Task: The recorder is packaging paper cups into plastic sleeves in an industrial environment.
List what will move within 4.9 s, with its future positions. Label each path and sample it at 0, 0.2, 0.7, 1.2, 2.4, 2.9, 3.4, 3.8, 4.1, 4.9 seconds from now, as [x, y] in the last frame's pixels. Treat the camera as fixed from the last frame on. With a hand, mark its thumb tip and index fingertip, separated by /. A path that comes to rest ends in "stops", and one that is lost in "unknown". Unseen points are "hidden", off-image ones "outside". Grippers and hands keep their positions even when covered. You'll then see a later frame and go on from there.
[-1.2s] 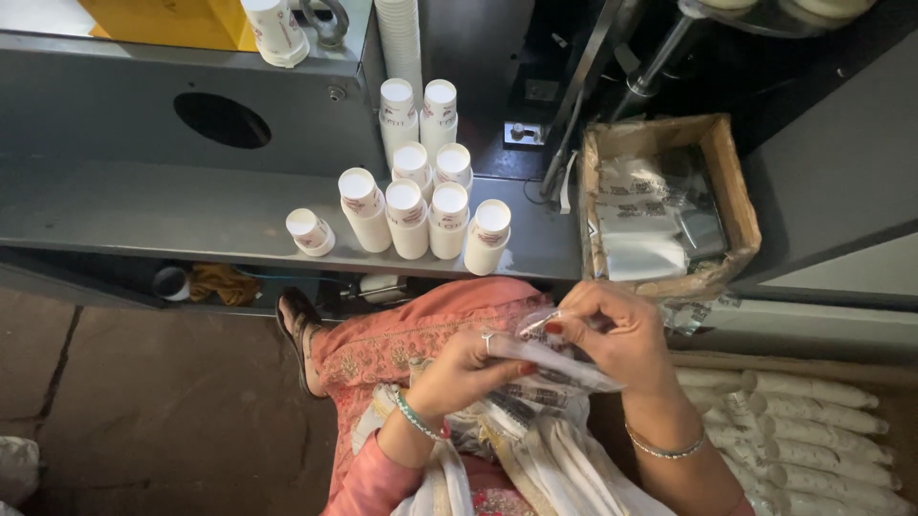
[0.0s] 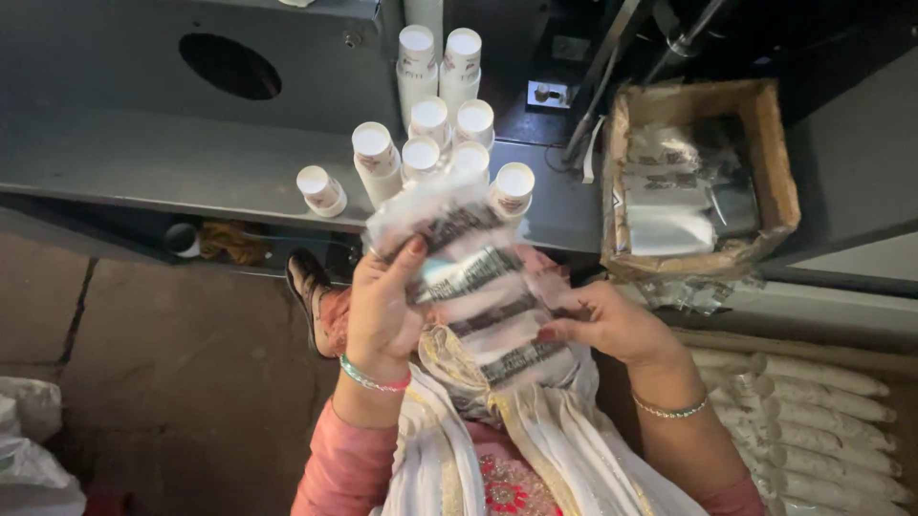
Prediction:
bunch of clear printed plastic sleeves: [466, 280] [443, 274] [427, 259] [415, 265] [372, 257] [403, 253] [404, 308] [401, 320] [391, 315] [418, 303]
left hand: [420, 245]/[421, 221] [389, 239]/[390, 216] [384, 250]/[390, 227] [367, 255]/[373, 227] [382, 239]/[381, 221] [386, 235]/[387, 208] [382, 318]/[388, 298] [373, 323]/[383, 303] [371, 328]/[376, 305] [416, 345]/[423, 320]
right hand: [553, 335]/[549, 333] [555, 333]/[542, 325] [536, 307]/[526, 300] [548, 296]/[545, 297] outside unknown

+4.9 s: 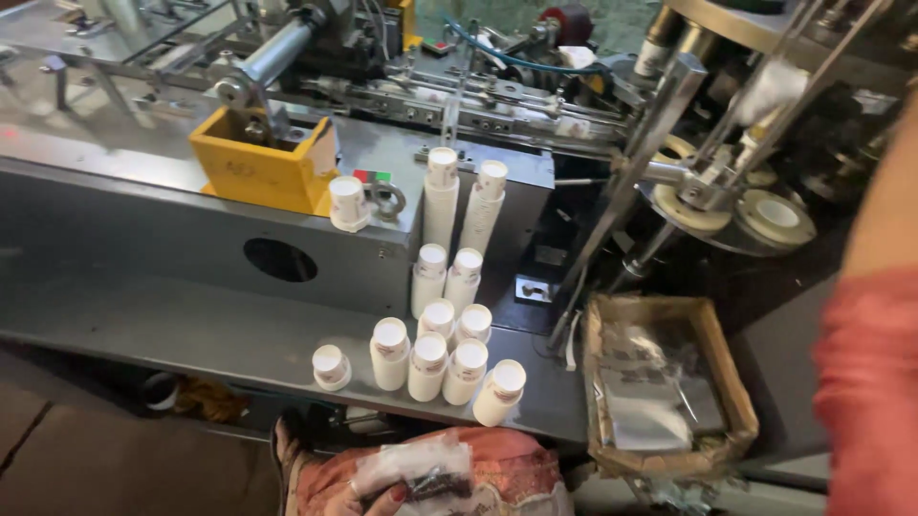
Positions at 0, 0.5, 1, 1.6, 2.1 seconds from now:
bunch of clear printed plastic sleeves: [416, 477] [428, 482] [419, 508] [480, 477] outside
medium stack of white paper cups: [790, 105] [819, 103] [499, 249] [499, 272] [499, 272]
left hand: outside/[419, 496] [407, 483]/[415, 456] [396, 515]/[402, 485] [452, 472]/[460, 449] outside

